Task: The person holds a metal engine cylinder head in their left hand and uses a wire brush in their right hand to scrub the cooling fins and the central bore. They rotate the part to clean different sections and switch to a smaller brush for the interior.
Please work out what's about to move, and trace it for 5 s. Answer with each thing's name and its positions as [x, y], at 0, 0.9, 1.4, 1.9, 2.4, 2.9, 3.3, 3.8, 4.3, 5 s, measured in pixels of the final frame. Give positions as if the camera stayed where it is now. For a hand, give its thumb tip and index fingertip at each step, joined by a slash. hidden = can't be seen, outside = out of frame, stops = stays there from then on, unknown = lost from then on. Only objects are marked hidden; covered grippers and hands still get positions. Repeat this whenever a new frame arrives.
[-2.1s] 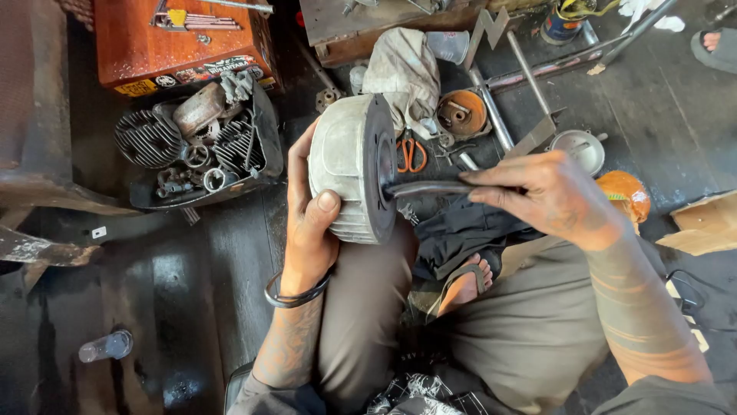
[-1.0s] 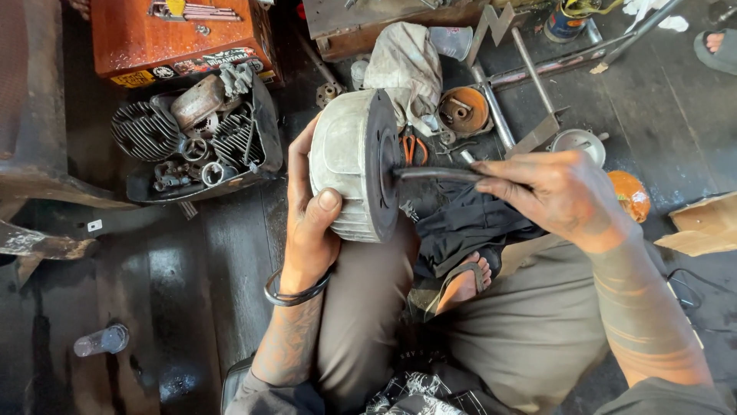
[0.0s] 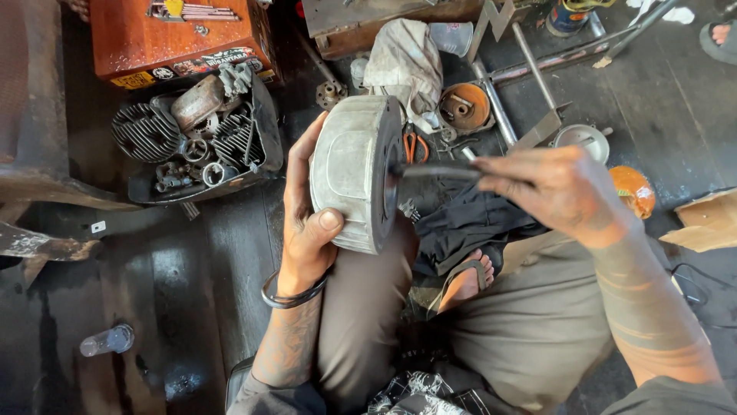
finned metal cylinder head: [357, 173] [353, 179] [356, 181] [362, 176] [364, 176] [350, 178] [360, 188] [357, 183] [362, 170] [381, 162]
black-handled wire brush: [472, 173] [458, 201] [456, 211] [462, 198] [456, 208] [446, 201] [453, 202] [443, 203] [483, 165] [463, 178]
left hand: [338, 219]/[327, 121] [322, 223]/[325, 125] [320, 226]/[326, 128] [347, 226]/[328, 126] [345, 237]/[326, 126] [329, 237]/[315, 125] [359, 271]/[326, 135] [392, 252]/[332, 140] [369, 216]/[326, 126] [402, 213]/[345, 130]
right hand: [486, 187]/[478, 167] [480, 212]/[470, 194] [479, 221]/[471, 202] [483, 207]/[479, 187] [474, 211]/[476, 212] [465, 212]/[461, 196] [462, 202]/[450, 188] [454, 203]/[450, 184] [502, 179]/[491, 158] [513, 201]/[466, 164]

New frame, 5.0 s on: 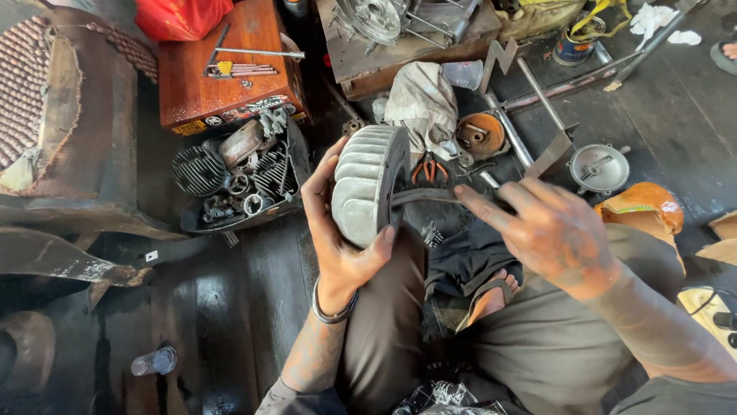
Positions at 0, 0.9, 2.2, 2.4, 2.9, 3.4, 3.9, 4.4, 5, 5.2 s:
finned metal cylinder head: [371, 186] [377, 180] [385, 179] [393, 182] [391, 183] [387, 178] [383, 184] [376, 187] stops
black-handled wire brush: [455, 197] [461, 206] [469, 208] [475, 193] [474, 194] [474, 199] [468, 191] [467, 195] stops
left hand: [392, 230]/[339, 160] [394, 223]/[347, 150] [399, 222]/[355, 148] [404, 226]/[362, 148] [397, 219]/[357, 149] [404, 214]/[356, 149] [397, 219]/[351, 150] [388, 226]/[345, 151] stops
right hand: [505, 217]/[455, 184] [516, 233]/[472, 200] [527, 235]/[485, 211] [528, 208]/[468, 180] [538, 216]/[468, 186] [538, 215]/[471, 185] [525, 213]/[468, 183] [513, 213]/[466, 185] stops

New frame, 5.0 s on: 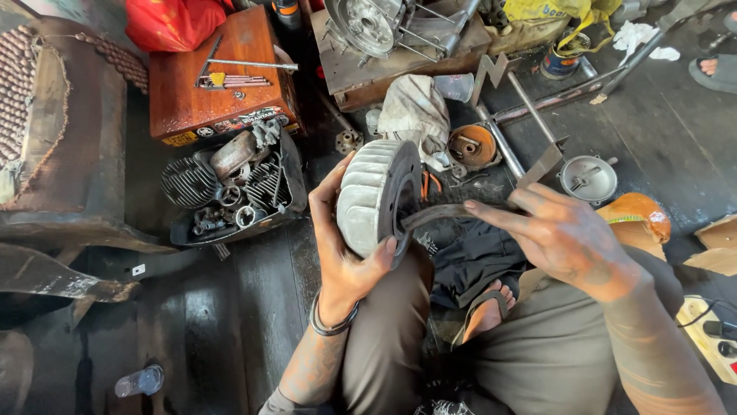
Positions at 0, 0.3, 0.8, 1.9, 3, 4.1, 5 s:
finned metal cylinder head: [379, 199] [376, 200] [374, 201] [370, 198] [363, 199] [364, 196] [367, 194]
black-handled wire brush: [465, 211] [461, 211] [456, 208] [464, 213] [459, 224] [460, 195] [460, 210]
left hand: [394, 244]/[348, 165] [393, 244]/[348, 163] [404, 240]/[346, 168] [412, 240]/[343, 168] [411, 240]/[338, 166] [402, 239]/[339, 165] [404, 236]/[340, 163]
right hand: [508, 226]/[467, 199] [507, 230]/[462, 202] [495, 221]/[456, 204] [488, 225]/[458, 207] [483, 226]/[455, 212] [482, 215]/[464, 191] [478, 221]/[462, 201]

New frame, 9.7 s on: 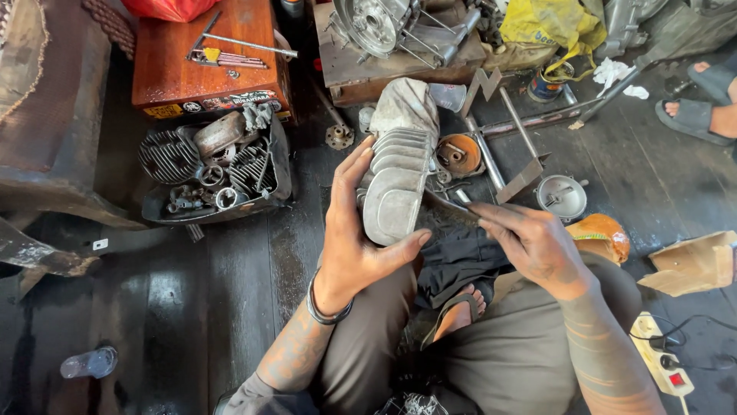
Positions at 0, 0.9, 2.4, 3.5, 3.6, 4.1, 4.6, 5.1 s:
finned metal cylinder head: [396, 187] [393, 189] [393, 191] [394, 195] [394, 197] [408, 198] [412, 195] [416, 199]
black-handled wire brush: [472, 216] [468, 231] [467, 225] [466, 228] [469, 226] [481, 224] [470, 233] [481, 220]
left hand: [426, 238]/[373, 151] [420, 241]/[372, 155] [418, 242]/[372, 156] [417, 247]/[372, 161] [417, 248]/[372, 162] [428, 254]/[386, 166] [428, 244]/[381, 158] [429, 243]/[385, 161]
right hand: [488, 232]/[475, 210] [483, 238]/[469, 223] [482, 235]/[469, 220] [482, 237]/[471, 218] [482, 241]/[469, 222] [496, 242]/[478, 224] [496, 248]/[480, 223] [508, 234]/[488, 211]

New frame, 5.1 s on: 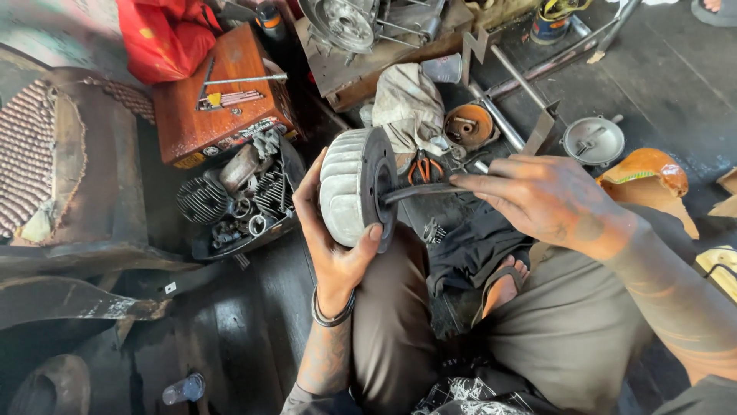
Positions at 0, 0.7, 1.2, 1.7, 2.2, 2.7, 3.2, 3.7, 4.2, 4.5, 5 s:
finned metal cylinder head: [359, 189] [367, 189] [370, 188] [374, 188] [378, 190] [379, 190] [376, 190] [377, 189] [377, 189] [374, 186] [352, 191]
black-handled wire brush: [451, 188] [450, 185] [452, 194] [450, 192] [458, 203] [456, 195] [455, 201] [456, 199] [455, 197] [457, 193] [488, 124]
left hand: [379, 228]/[324, 162] [392, 235]/[334, 165] [392, 236]/[337, 166] [392, 236]/[343, 163] [395, 239]/[346, 163] [395, 240]/[348, 163] [392, 243]/[343, 165] [393, 241]/[342, 164] [395, 238]/[344, 165] [397, 232]/[341, 162] [365, 232]/[319, 162]
right hand: [484, 195]/[456, 176] [512, 197]/[443, 181] [521, 207]/[457, 187] [516, 210]/[445, 189] [527, 226]/[458, 194] [525, 208]/[447, 193] [545, 190]/[458, 192] [535, 204]/[455, 192] [529, 208]/[453, 192] [529, 205]/[453, 187] [512, 152]/[487, 122]

